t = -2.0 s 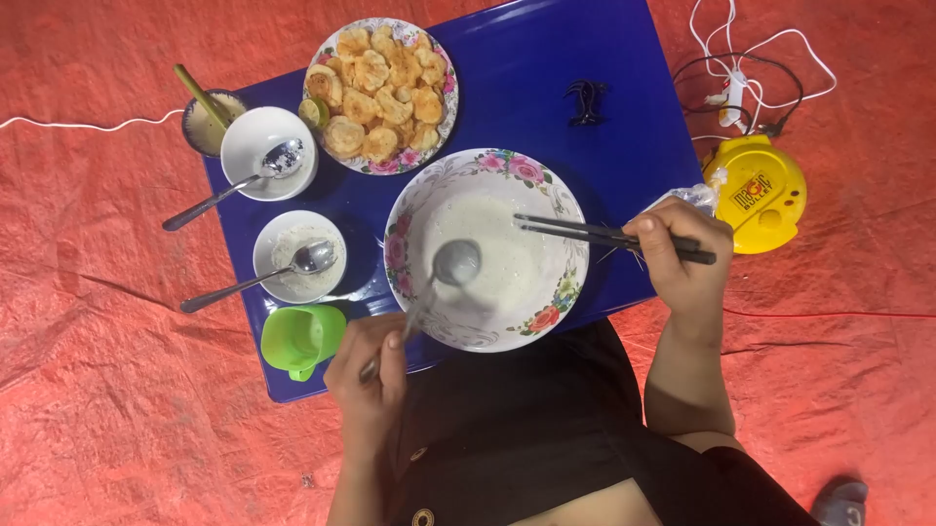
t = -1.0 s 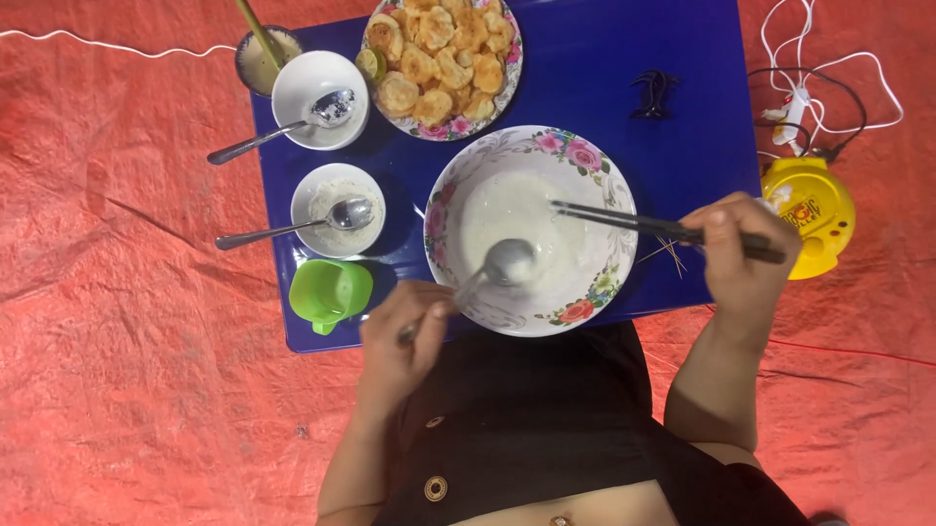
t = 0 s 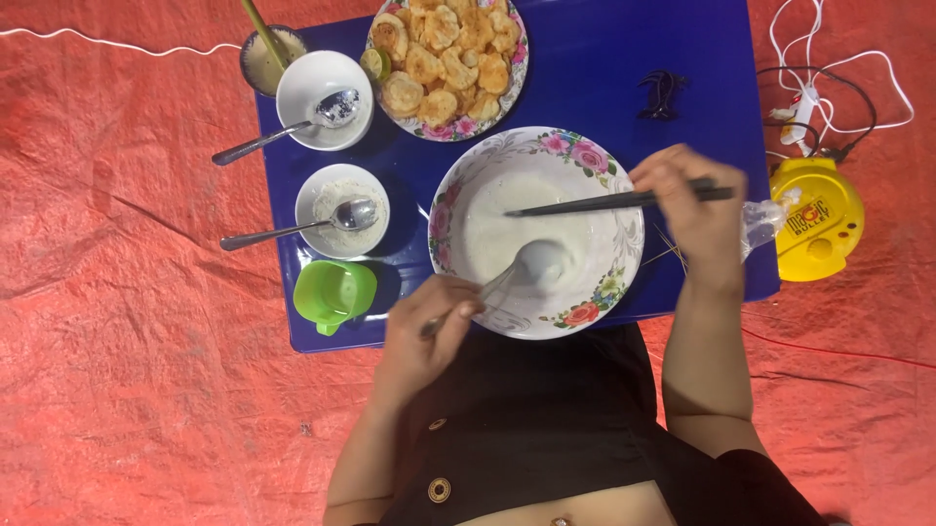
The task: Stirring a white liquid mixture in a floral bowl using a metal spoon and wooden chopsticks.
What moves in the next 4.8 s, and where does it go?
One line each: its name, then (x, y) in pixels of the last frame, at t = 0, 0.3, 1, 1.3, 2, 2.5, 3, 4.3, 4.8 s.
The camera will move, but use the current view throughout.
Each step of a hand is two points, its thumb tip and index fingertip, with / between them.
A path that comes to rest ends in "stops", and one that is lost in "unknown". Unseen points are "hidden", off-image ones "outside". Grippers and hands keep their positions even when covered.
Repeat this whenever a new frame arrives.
metal soup spoon: (507, 279) (513, 274) (512, 259) (494, 255) (461, 246) (510, 242) (468, 249) (505, 236) (470, 245)
pair of dark chopsticks: (620, 202) (615, 206) (616, 203) (630, 202) (671, 224) (629, 250) (661, 240) (628, 255) (663, 244)
left hand: (471, 303)/(480, 314) (482, 306)/(490, 312) (480, 312)/(487, 305) (470, 303)/(477, 296) (448, 288)/(456, 282) (490, 281)/(499, 282) (439, 272)/(451, 285) (481, 280)/(490, 283) (441, 271)/(453, 277)
right hand: (652, 158)/(637, 189) (638, 169)/(628, 200) (658, 171)/(640, 191) (667, 171)/(647, 192) (712, 179)/(686, 207) (651, 204)/(640, 243) (697, 193)/(677, 231) (655, 213)/(642, 249) (701, 204)/(680, 231)

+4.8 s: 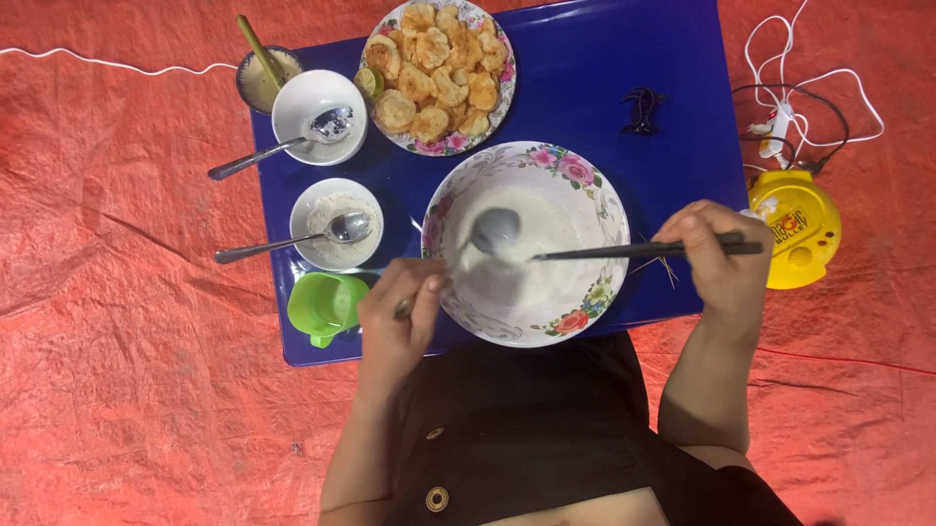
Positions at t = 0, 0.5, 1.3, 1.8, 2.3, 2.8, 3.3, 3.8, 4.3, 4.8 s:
metal soup spoon: (464, 253) (476, 234) (500, 237) (472, 250) (507, 228) (460, 308) (487, 287) (443, 300) (450, 278) (453, 274)
pair of dark chopsticks: (648, 250) (629, 256) (623, 264) (652, 252) (636, 253) (622, 225) (644, 233) (662, 289) (640, 288) (642, 288)
left hand: (436, 278)/(447, 284) (461, 279)/(468, 271) (480, 284)/(489, 281) (441, 277)/(454, 283) (500, 295)/(504, 274) (452, 328)/(454, 332) (488, 335)/(485, 326) (444, 331)/(446, 326) (446, 312)/(449, 304) (447, 312)/(449, 308)
right hand: (682, 212)/(664, 237) (662, 221)/(643, 246) (649, 225)/(639, 259) (688, 216)/(668, 239) (669, 216)/(651, 238) (659, 208)/(646, 220) (685, 218)/(672, 231) (704, 268)/(683, 281) (677, 268)/(660, 280) (676, 268)/(663, 284)

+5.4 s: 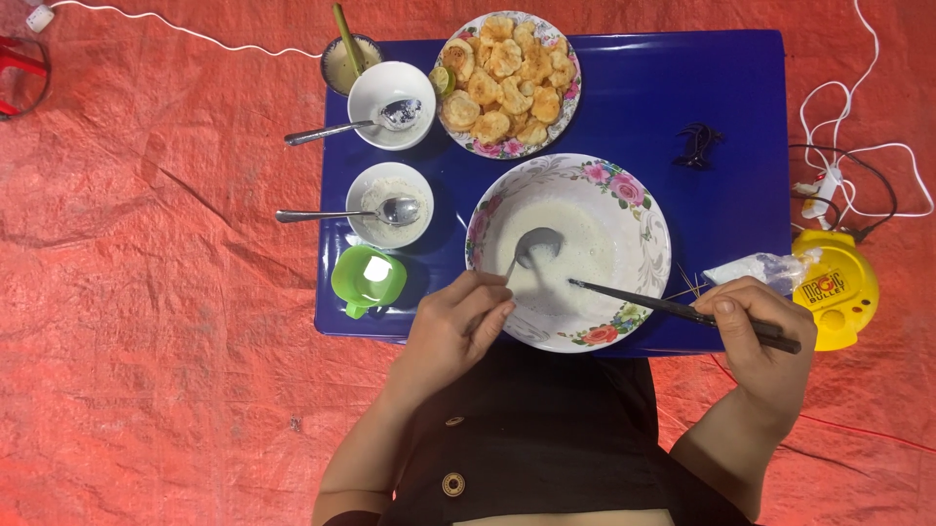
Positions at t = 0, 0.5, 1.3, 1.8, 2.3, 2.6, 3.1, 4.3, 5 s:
metal soup spoon: (512, 266) (536, 250) (546, 247) (518, 270) (517, 293) (489, 295) (516, 281) (539, 251) (529, 232)
pair of dark chopsticks: (682, 311) (688, 314) (663, 312) (677, 306) (658, 266) (684, 259) (658, 256) (661, 301) (648, 295)
left hand: (508, 307)/(509, 298) (536, 300)/(536, 287) (547, 300)/(547, 288) (520, 306)/(520, 299) (519, 316)/(515, 317) (488, 304)/(484, 314) (514, 308)/(512, 312) (528, 290)/(531, 285) (521, 277)/(525, 269)
right hand: (720, 296)/(702, 308) (728, 298)/(709, 310) (701, 294)/(683, 308) (719, 292)/(699, 299) (694, 257)/(681, 266) (727, 242)/(713, 256) (698, 242)/(681, 251) (699, 274)/(677, 288) (683, 271)/(663, 284)

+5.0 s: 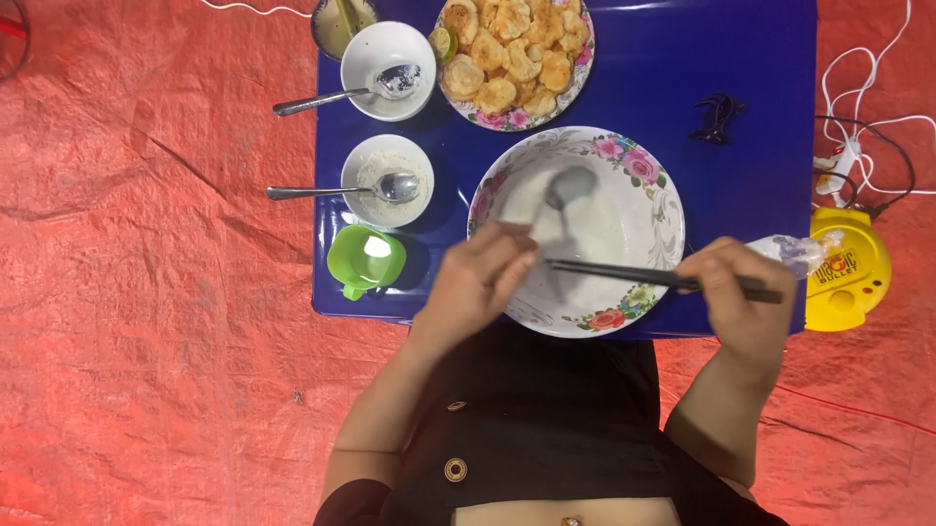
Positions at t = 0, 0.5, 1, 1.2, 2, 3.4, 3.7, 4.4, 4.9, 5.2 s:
metal soup spoon: (540, 212) (549, 207) (528, 287) (574, 272) (542, 205) (510, 241) (576, 267) (540, 202) (588, 253) (522, 254)
pair of dark chopsticks: (664, 279) (708, 257) (718, 273) (739, 264) (759, 258) (726, 267) (738, 272) (748, 265) (775, 275) (747, 266)
left hand: (530, 260)/(534, 251) (544, 279)/(544, 261) (514, 301)/(512, 309) (536, 274)/(541, 289) (532, 271)/(534, 284) (507, 286)/(499, 280) (538, 281)/(543, 298) (522, 294)/(521, 276) (553, 284)/(562, 281) (465, 306)/(480, 302)
right hand: (702, 255)/(681, 267) (766, 237)/(735, 256) (774, 248)/(739, 263) (811, 248)/(769, 262) (869, 259)/(810, 267) (765, 253)/(744, 262) (793, 257)/(764, 268) (809, 257)/(776, 268) (868, 288)/(827, 297) (816, 261)/(781, 270)

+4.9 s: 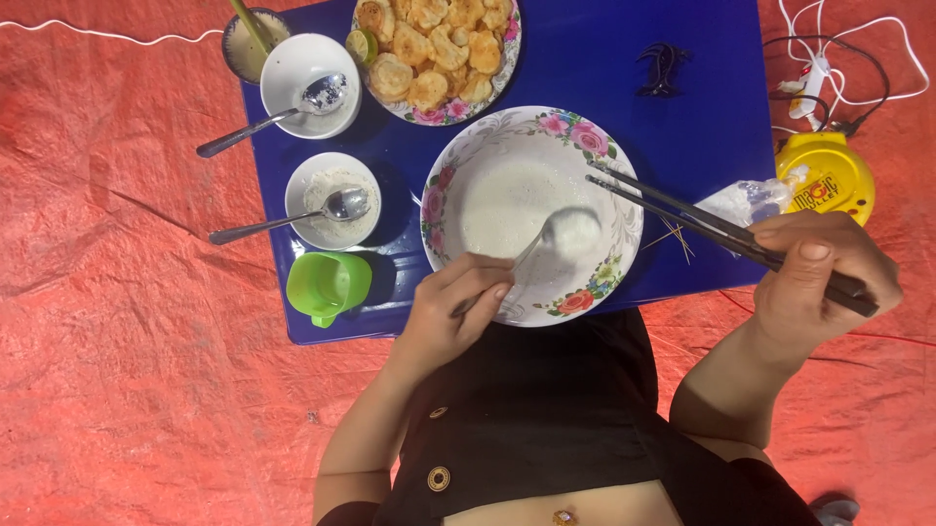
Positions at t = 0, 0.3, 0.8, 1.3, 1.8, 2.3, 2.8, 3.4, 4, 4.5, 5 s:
metal soup spoon: (532, 248) (461, 265) (495, 187) (471, 280) (487, 236) (485, 191) (486, 284) (498, 203) (450, 267) (493, 258) (478, 199)
pair of dark chopsticks: (728, 235) (698, 231) (659, 221) (656, 265) (747, 256) (659, 197) (677, 270) (724, 225) (695, 240) (737, 257) (673, 200)
left hand: (502, 287)/(512, 281) (409, 331)/(427, 321) (485, 270)/(491, 254) (438, 294)/(446, 308) (430, 379)/(442, 347) (477, 264)/(480, 247) (437, 296)/(450, 311) (463, 334)/(472, 310) (430, 296)/(436, 301) (432, 348)/(451, 330) (465, 297)/(467, 278)
right hand: (818, 237)/(785, 248) (763, 216)/(735, 228) (692, 200)/(679, 218) (683, 235)/(666, 253) (871, 255)/(823, 253) (695, 168)/(675, 191) (703, 234)/(684, 257) (799, 228)/(765, 224) (723, 207)/(704, 228) (805, 244)/(764, 245) (719, 175)/(697, 191)

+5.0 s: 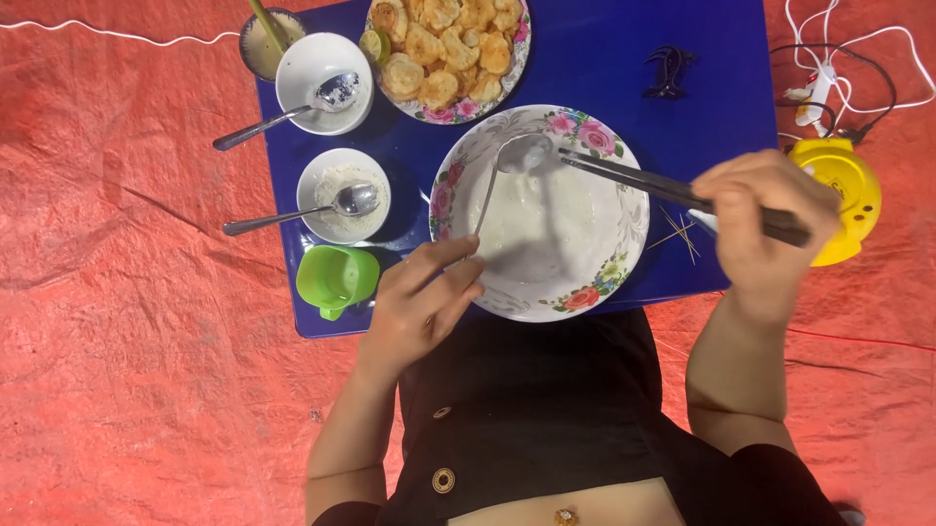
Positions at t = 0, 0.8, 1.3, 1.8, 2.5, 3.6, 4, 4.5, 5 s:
metal soup spoon: (490, 190) (486, 270) (486, 204) (546, 233) (516, 180) (494, 215) (514, 184) (485, 275) (502, 197)
pair of dark chopsticks: (682, 194) (708, 263) (739, 222) (729, 220) (654, 208) (711, 226) (648, 199) (667, 264) (669, 216)
left hand: (475, 286)/(477, 268) (416, 294)/(440, 296) (468, 322)/(470, 291) (515, 278)/(525, 269) (507, 254)/(512, 241) (469, 342)/(473, 313) (508, 261)/(510, 252) (442, 284)/(453, 294) (501, 290)/(502, 275)
right hand: (727, 169)/(705, 186) (764, 238)/(728, 251) (843, 241)/(799, 229) (810, 227)/(769, 227) (672, 193)/(665, 207) (793, 228)/(765, 225) (673, 185)/(661, 198) (694, 237)/(675, 253) (716, 198)/(693, 211)

